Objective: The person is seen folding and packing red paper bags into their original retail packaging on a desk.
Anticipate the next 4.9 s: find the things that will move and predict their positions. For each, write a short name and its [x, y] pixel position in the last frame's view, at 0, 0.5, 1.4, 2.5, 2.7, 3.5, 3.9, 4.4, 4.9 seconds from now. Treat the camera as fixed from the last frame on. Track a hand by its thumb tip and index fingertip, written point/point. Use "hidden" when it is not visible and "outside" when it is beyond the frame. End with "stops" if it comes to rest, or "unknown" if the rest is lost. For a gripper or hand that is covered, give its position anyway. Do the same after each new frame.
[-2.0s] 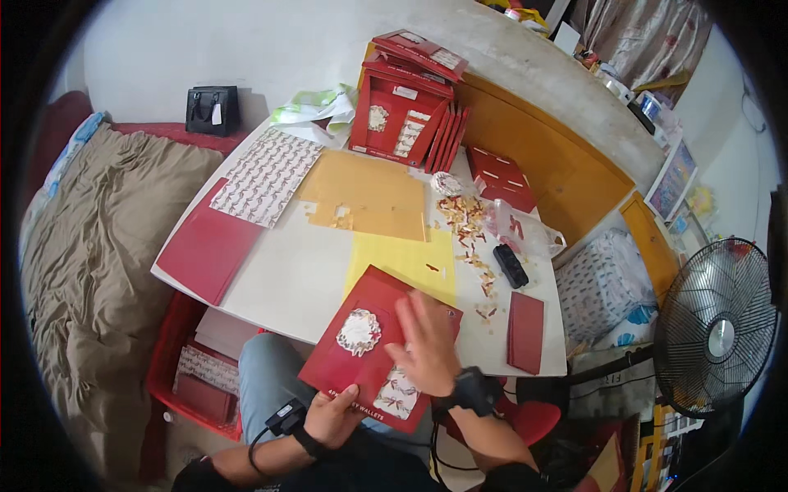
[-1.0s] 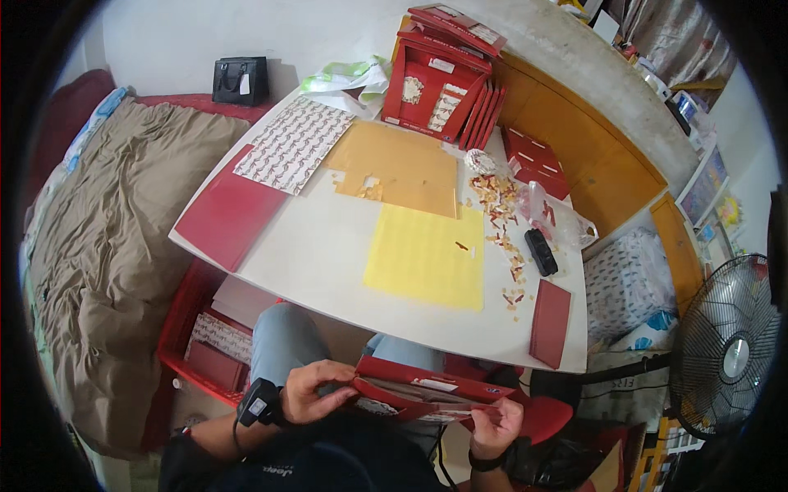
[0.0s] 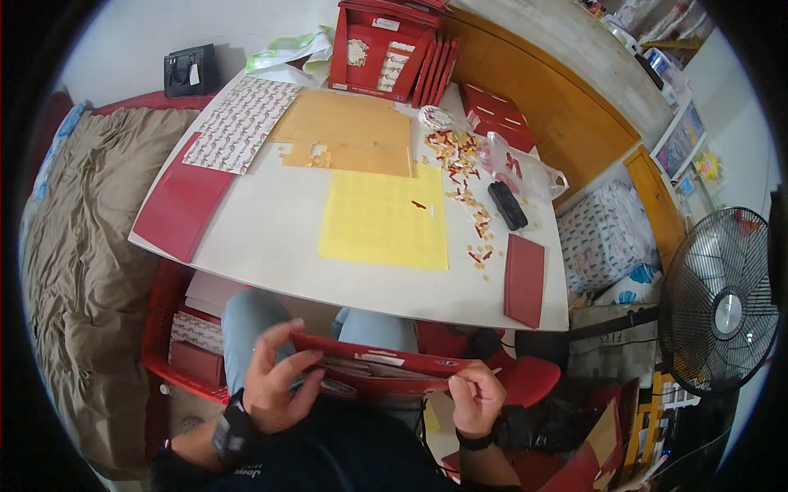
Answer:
red cardboard retail package: [379, 369] [402, 373] [404, 378] [395, 367] [395, 368] [388, 366] [390, 370] [380, 381] [409, 378]
left hand: [311, 373]/[312, 354] [382, 388]/[389, 378] [398, 394]/[381, 388] [394, 398]/[391, 394] [394, 408]/[390, 404] [402, 413]/[396, 409] [395, 412]/[384, 404] [373, 404]/[366, 398] [404, 403]/[398, 401]
right hand: [450, 380]/[456, 378] [443, 384]/[450, 384] [433, 405]/[440, 402] [408, 422]/[416, 400] [406, 421]/[417, 399] [395, 426]/[409, 410] [395, 428]/[413, 413] [394, 428]/[398, 415] [424, 425]/[426, 406]

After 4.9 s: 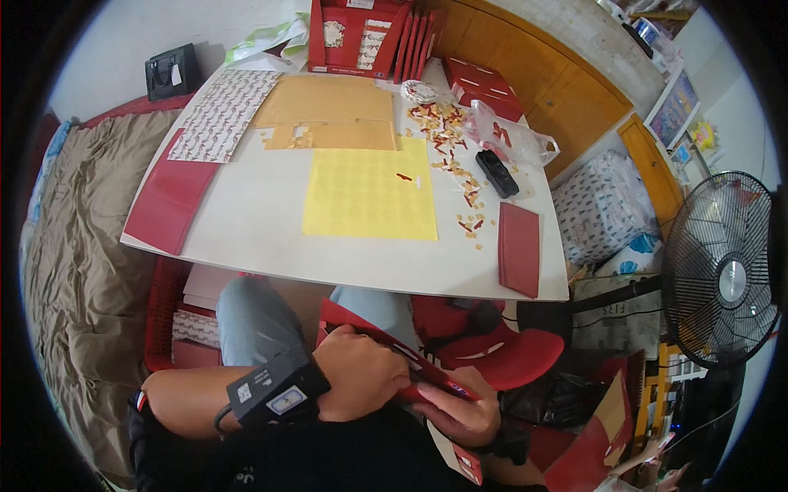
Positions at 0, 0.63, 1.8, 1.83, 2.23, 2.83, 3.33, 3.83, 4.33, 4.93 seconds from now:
red cardboard retail package: [404, 354] [388, 366] [380, 374] [380, 375] [389, 382] [386, 372] [382, 370] [382, 365] stops
left hand: [400, 381]/[394, 380] [333, 349]/[336, 333] [322, 376]/[336, 359] [322, 377]/[336, 360] [337, 394]/[364, 374] [327, 382]/[343, 357] [329, 379]/[351, 359] [328, 380]/[343, 352] [341, 389]/[356, 360] [353, 389]/[341, 386]
right hand: [423, 404]/[422, 384] [428, 407]/[431, 385] [427, 401]/[432, 382] [426, 402]/[431, 382] [423, 405]/[428, 386] [428, 397]/[431, 379] [417, 399]/[419, 372] [426, 388]/[432, 368] [380, 384]/[376, 358] [376, 390]/[380, 381]

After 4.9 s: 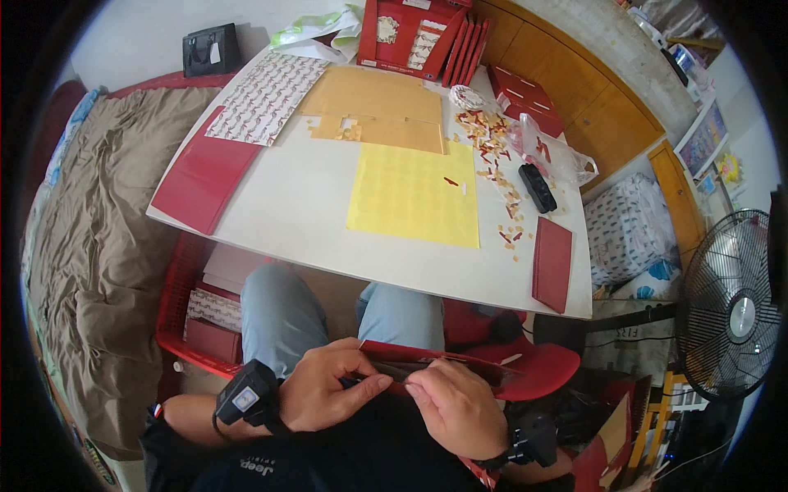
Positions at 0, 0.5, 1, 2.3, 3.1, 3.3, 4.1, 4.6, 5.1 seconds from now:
red cardboard retail package: [412, 367] [405, 373] [411, 377] [408, 388] [417, 379] [419, 378] [427, 367] [426, 360] [422, 356]
left hand: [387, 388]/[374, 384] [376, 379]/[366, 382] [377, 386]/[366, 384] [357, 396]/[358, 382] [366, 383]/[373, 370] [367, 390]/[372, 372] [374, 383]/[388, 362] [379, 375]/[394, 351] [376, 363]/[381, 342]
right hand: [410, 390]/[416, 382] [415, 389]/[409, 374] [419, 397]/[434, 396] [428, 408]/[435, 390] [433, 401]/[445, 380] [438, 398]/[449, 377] [469, 378]/[483, 358] [462, 378]/[467, 356] [459, 374]/[464, 354]

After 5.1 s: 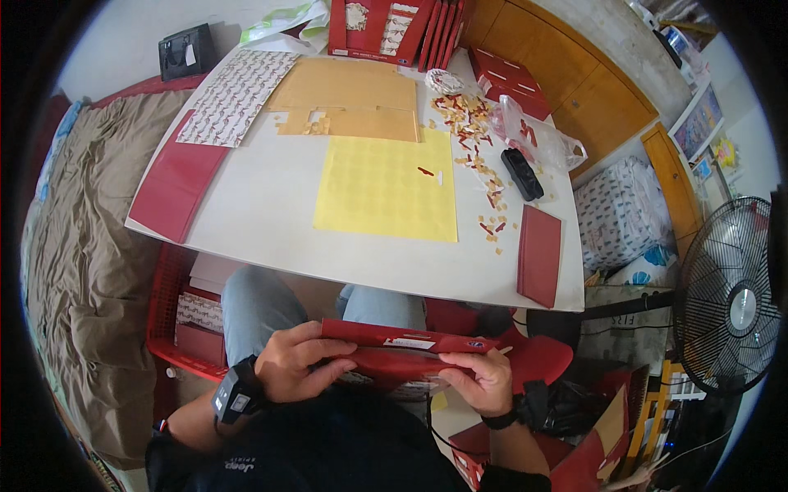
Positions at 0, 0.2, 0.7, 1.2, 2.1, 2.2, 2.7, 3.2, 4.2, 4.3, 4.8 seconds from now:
red cardboard retail package: [396, 359] [395, 356] [390, 339] [389, 338] [388, 347] stops
left hand: [348, 367]/[351, 346] [346, 355]/[349, 336] [356, 305]/[351, 295] [354, 294]/[347, 293] [350, 297]/[348, 296] [350, 299]/[346, 297] [347, 298]/[342, 296] [347, 320]/[355, 303] [347, 316]/[354, 303] [347, 315]/[353, 304] [348, 304]/[349, 304]
right hand: [438, 376]/[441, 356] [442, 363]/[447, 347] [449, 327]/[453, 322] [450, 317]/[453, 316] [442, 335]/[445, 319] stops

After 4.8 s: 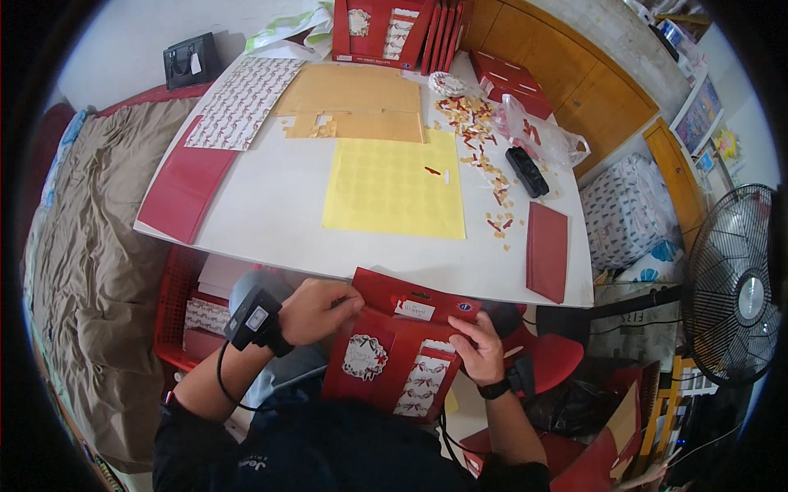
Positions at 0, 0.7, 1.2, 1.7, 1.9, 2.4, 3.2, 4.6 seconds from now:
red cardboard retail package: [396, 348] [397, 349] [398, 349] [396, 347] [396, 349] [403, 368] [401, 381] [400, 330]
left hand: [358, 303]/[358, 304] [357, 313]/[363, 299] [357, 322]/[361, 308] [364, 320]/[373, 312] [364, 323]/[371, 317] [358, 373]/[375, 365] [343, 391]/[357, 385] [383, 352]/[405, 315]
right hand: [451, 336]/[450, 321] [451, 335]/[447, 321] [454, 338]/[450, 326] [448, 339]/[446, 325] [450, 344]/[449, 332] [448, 390]/[441, 377] [450, 402]/[447, 393] [378, 366]/[406, 319]

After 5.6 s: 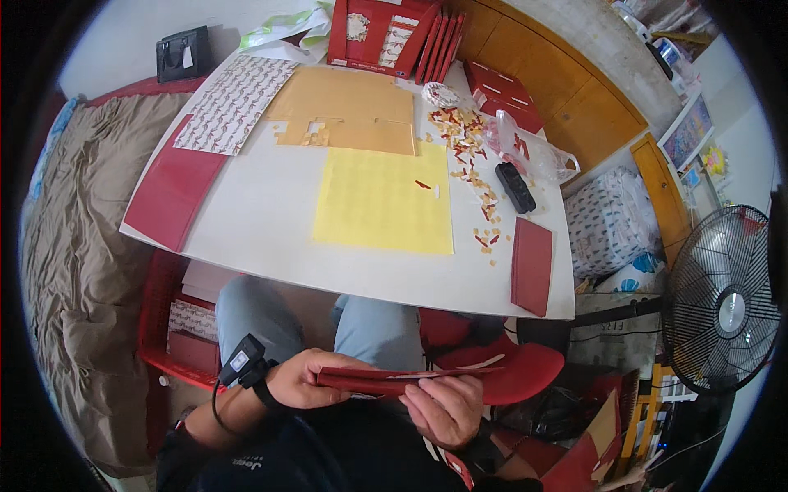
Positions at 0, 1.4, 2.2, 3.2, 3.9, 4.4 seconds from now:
red cardboard retail package: [394, 380] [396, 385] [391, 383] [391, 361] [391, 348] [388, 346]
left hand: [352, 398]/[377, 373] [344, 399]/[361, 377] [326, 383]/[308, 359] [341, 353]/[353, 340] [336, 320]/[348, 313] [333, 311]/[346, 308]
right hand: [405, 399]/[409, 389] [440, 399]/[449, 387] [440, 404]/[441, 386] [448, 365]/[441, 354] [451, 349]/[449, 328] [436, 348]/[442, 326]

